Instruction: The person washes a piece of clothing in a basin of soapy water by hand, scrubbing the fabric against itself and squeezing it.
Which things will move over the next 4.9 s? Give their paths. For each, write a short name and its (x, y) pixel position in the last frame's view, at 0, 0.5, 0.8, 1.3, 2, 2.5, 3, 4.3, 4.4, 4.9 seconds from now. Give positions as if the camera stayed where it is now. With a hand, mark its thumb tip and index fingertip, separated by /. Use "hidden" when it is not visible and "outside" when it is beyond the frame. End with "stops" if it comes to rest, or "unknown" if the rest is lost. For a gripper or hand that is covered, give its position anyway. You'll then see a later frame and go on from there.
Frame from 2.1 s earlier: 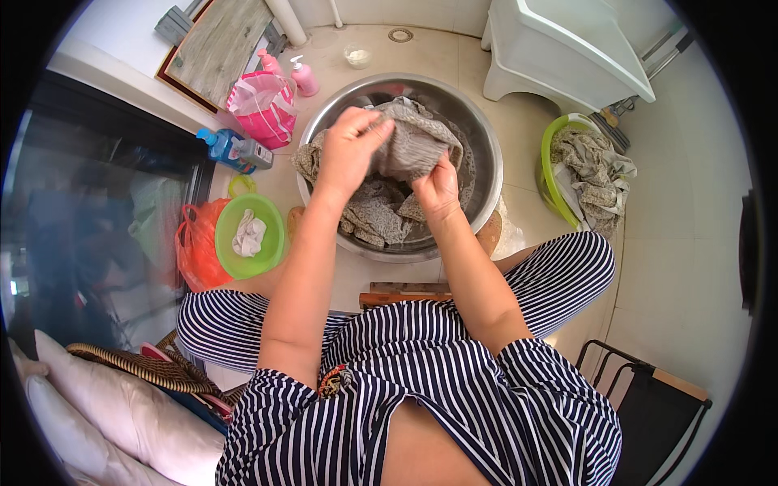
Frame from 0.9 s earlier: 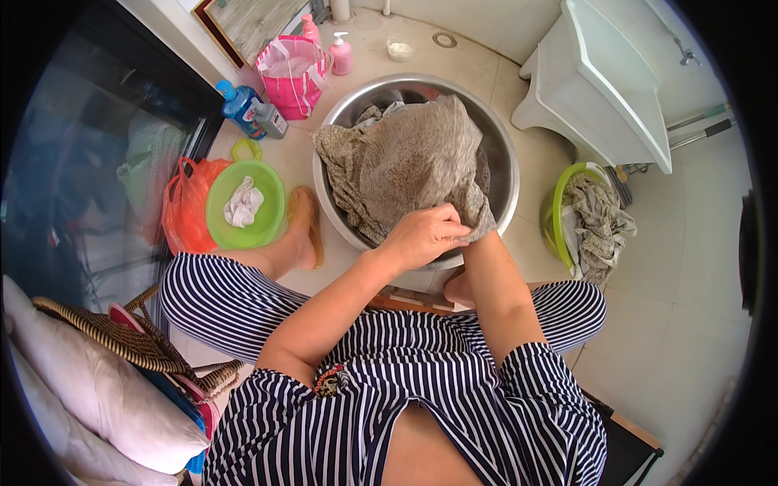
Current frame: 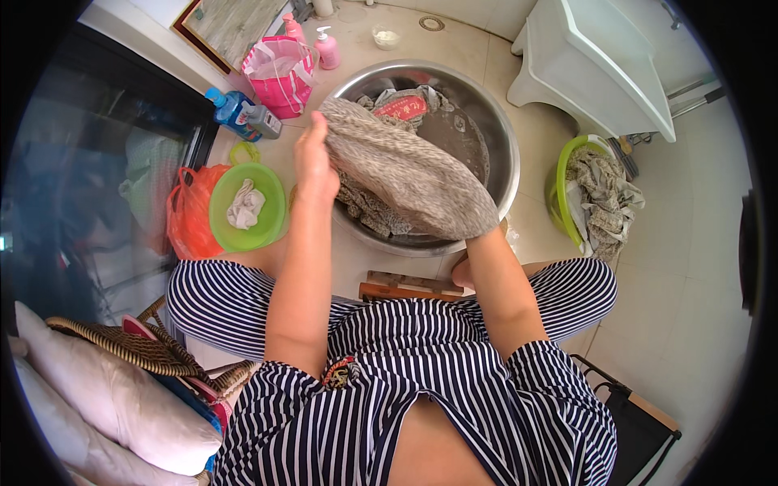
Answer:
gray-brown speckled fabric cover: (401, 170) (367, 147) (371, 126) (356, 147) (372, 153) (374, 130) (377, 154) (405, 157) (407, 155) (391, 148)
left hand: (314, 110)/(336, 111) (281, 62)/(317, 55) (295, 37)/(332, 34) (384, 141)/(414, 137) (427, 169)/(434, 158) (376, 111)/(393, 99) (421, 170)/(435, 163) (359, 138)/(382, 121) (356, 152)/(385, 133) (346, 153)/(368, 149)
right hand: (430, 161)/(413, 154) (455, 170)/(451, 155) (405, 180)/(416, 162) (408, 154)/(404, 145) (451, 154)/(452, 140) (485, 157)/(485, 136) (420, 154)/(429, 160) (449, 163)/(447, 143) (445, 166)/(451, 133) (436, 160)/(429, 133)

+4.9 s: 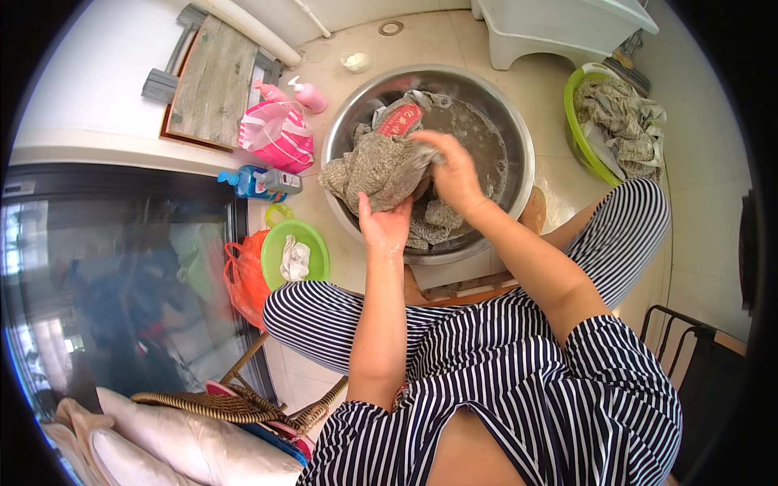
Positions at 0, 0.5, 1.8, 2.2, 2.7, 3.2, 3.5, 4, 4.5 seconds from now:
left hand: (350, 189)/(372, 175) (400, 181)/(419, 171) (392, 186)/(409, 181) (398, 185)/(418, 185) (412, 177)/(429, 170) (387, 180)/(410, 168) (395, 187)/(418, 183) (381, 160)/(393, 156) (364, 166)/(394, 159)
right hand: (432, 162)/(411, 140) (403, 167)/(409, 168) (380, 213)/(386, 210) (390, 202)/(397, 199) (414, 166)/(418, 169) (379, 214)/(374, 179) (394, 201)/(408, 195) (408, 173)/(423, 181) (380, 230)/(382, 214)

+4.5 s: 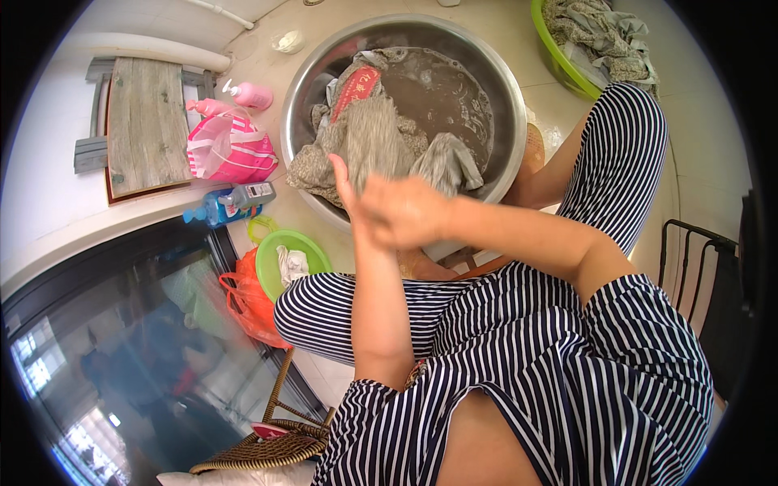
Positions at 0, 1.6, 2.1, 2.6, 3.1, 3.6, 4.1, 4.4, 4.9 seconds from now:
gray-brown speckled fabric cover: (371, 143) (363, 143) (384, 144) (357, 152) (361, 146) (376, 150) (360, 147) (363, 148) (370, 146)
left hand: (335, 156)/(367, 137) (373, 159)/(391, 143) (389, 148)/(412, 138) (372, 152)/(393, 136) (331, 150)/(351, 126) (341, 168)/(375, 152) (374, 148)/(396, 137) (360, 158)/(391, 143) (389, 146)/(408, 136)
right hand: (375, 224)/(373, 204) (369, 180)/(375, 171) (385, 150)/(397, 152) (371, 156)/(377, 151) (382, 151)/(385, 127) (380, 237)/(371, 217) (377, 164)/(386, 161) (369, 187)/(381, 182) (384, 152)/(392, 145)

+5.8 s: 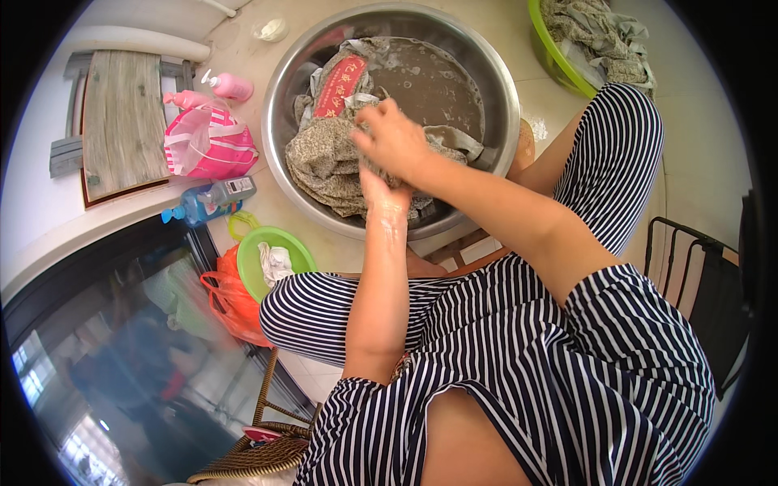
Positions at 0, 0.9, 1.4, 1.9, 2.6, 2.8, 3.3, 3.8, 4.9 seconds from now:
gray-brown speckled fabric cover: (340, 146) (347, 144) (337, 148) (340, 137) (344, 140) (357, 142) (357, 140) (352, 136) (357, 149)
left hand: (352, 147)/(374, 135) (365, 151)/(374, 134) (348, 148)/(375, 132) (304, 151)/(330, 122) (349, 152)/(368, 137) (327, 142)/(334, 121) (299, 151)/(309, 148) (301, 161)/(338, 130) (315, 145)/(316, 128)
right hand: (345, 155)/(353, 142) (354, 136)/(366, 128) (353, 152)/(360, 141) (342, 103)/(341, 88) (351, 170)/(360, 169) (372, 108)/(389, 113) (428, 124)/(385, 92) (368, 204)/(348, 179) (358, 120)/(367, 111)

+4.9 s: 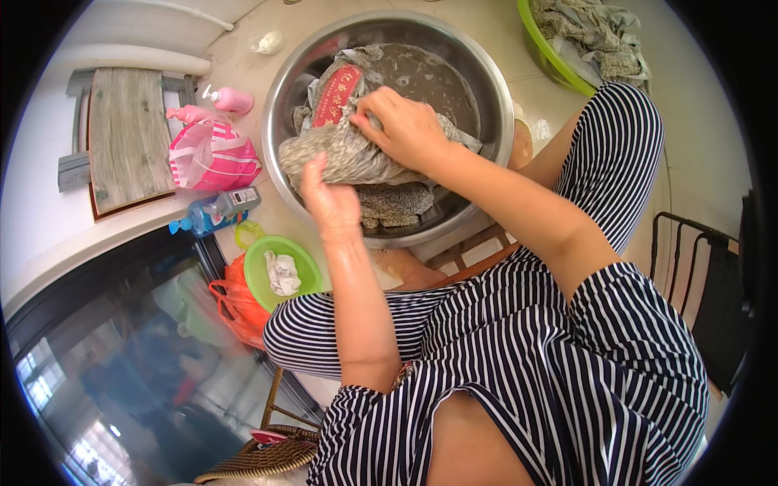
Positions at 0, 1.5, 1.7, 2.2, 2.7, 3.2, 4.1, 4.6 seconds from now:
gray-brown speckled fabric cover: (359, 156) (375, 165) (347, 175) (345, 172) (345, 177) (317, 173) (331, 153) (329, 154)
left hand: (318, 153)/(319, 135) (382, 176)/(367, 156) (385, 176)/(370, 148) (363, 197)/(342, 215) (314, 148)/(322, 140) (365, 116)/(369, 103) (323, 101)/(330, 107) (355, 121)/(359, 106)
right hand: (358, 127)/(367, 118) (397, 135)/(392, 134) (399, 175)/(386, 154) (407, 167)/(405, 136) (381, 120)/(349, 106) (335, 148)/(349, 140) (358, 28)/(373, 32) (332, 100)/(352, 99)

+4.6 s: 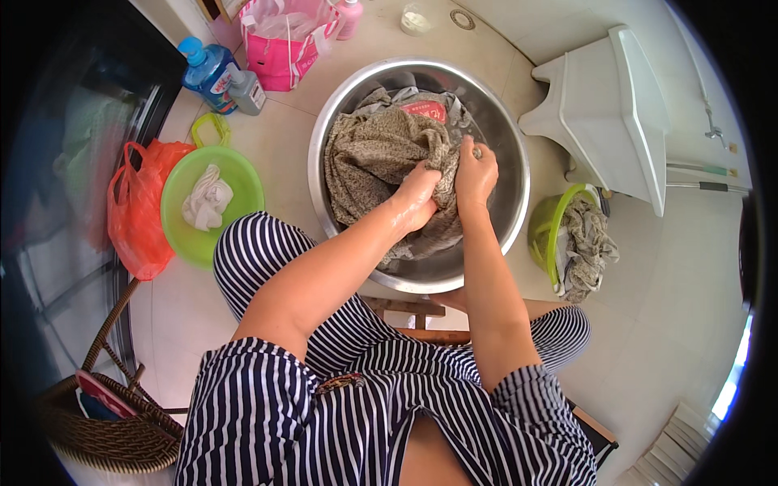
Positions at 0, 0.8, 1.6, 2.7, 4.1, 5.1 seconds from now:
gray-brown speckled fabric cover: (391, 158) (407, 164) (373, 160) (420, 165) (421, 172) (412, 170)
left hand: (441, 163)/(451, 156) (493, 183)/(498, 174) (421, 153)/(440, 166) (421, 165)/(423, 159) (407, 165)/(425, 179) (414, 164)/(433, 177)
right hand: (453, 137)/(455, 148) (480, 190)/(489, 157) (410, 172)/(423, 165) (487, 192)/(494, 169) (400, 174)/(409, 174) (437, 167)/(436, 169)

